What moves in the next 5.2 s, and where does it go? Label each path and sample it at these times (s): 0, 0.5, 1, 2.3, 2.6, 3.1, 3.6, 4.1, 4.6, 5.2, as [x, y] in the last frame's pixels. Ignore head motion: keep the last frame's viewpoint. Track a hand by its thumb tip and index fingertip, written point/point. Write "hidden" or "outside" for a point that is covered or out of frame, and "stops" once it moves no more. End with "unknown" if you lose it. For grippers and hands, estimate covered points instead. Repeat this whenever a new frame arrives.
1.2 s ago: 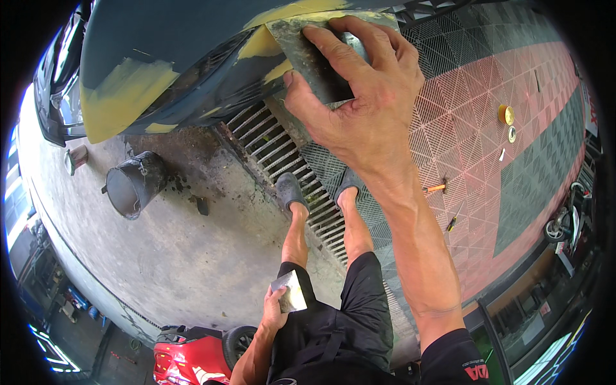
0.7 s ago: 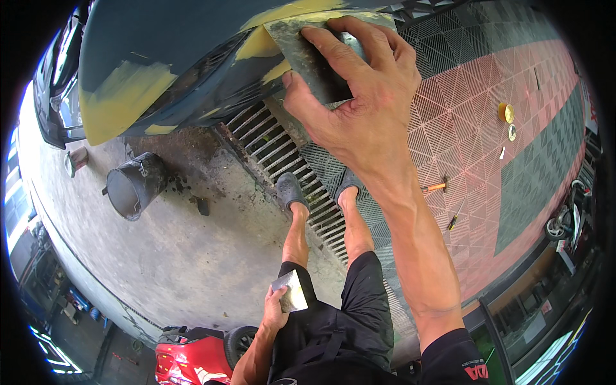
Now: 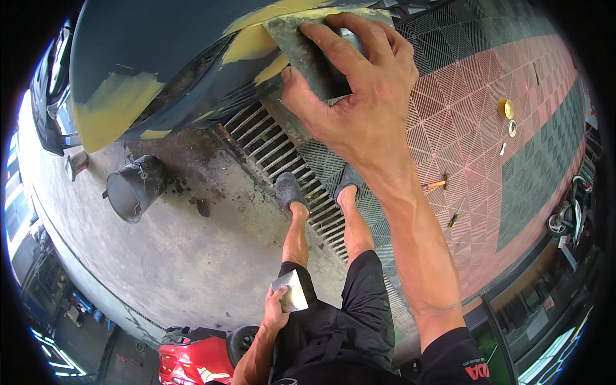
wide dark metal filler spreader: [322, 50] [331, 48] [340, 48] [303, 194] [304, 275] [349, 84] [362, 71] [359, 66] [338, 68] [310, 79]
small shiny metal putty scraper: [291, 292] [292, 291] hidden [280, 277] [273, 237] [271, 294] [279, 298] stops
right hand: [297, 81]/[304, 30] [303, 77]/[313, 29] [311, 73]/[321, 28] [327, 227]/[326, 183] [314, 297]/[285, 301] [351, 138]/[349, 81] [340, 97]/[344, 43] [338, 90]/[333, 34] [314, 95]/[305, 36] [281, 97]/[285, 47]

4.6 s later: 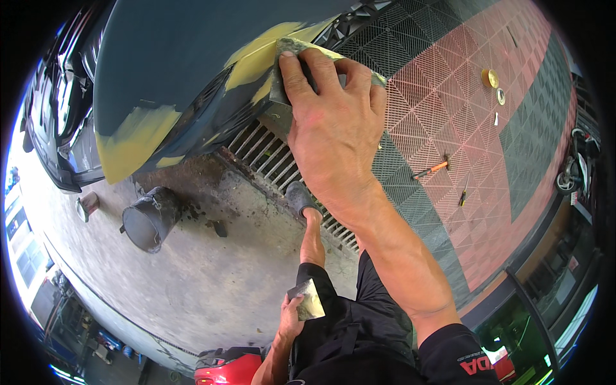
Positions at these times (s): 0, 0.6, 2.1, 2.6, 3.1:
wide dark metal filler spreader: [321, 78] [299, 92] [283, 107] [331, 99] [336, 182]
small shiny metal putty scraper: [307, 300] [306, 301] [307, 300] [301, 294] [262, 238]
left hand: [301, 296]/[299, 289] [301, 297]/[299, 289] [301, 297]/[300, 290] [291, 289]/[292, 281] [245, 221]/[253, 203]
right hand: [305, 104]/[288, 57] [279, 111]/[274, 69] [268, 129]/[260, 89] [324, 120]/[326, 87] [354, 215]/[332, 201]

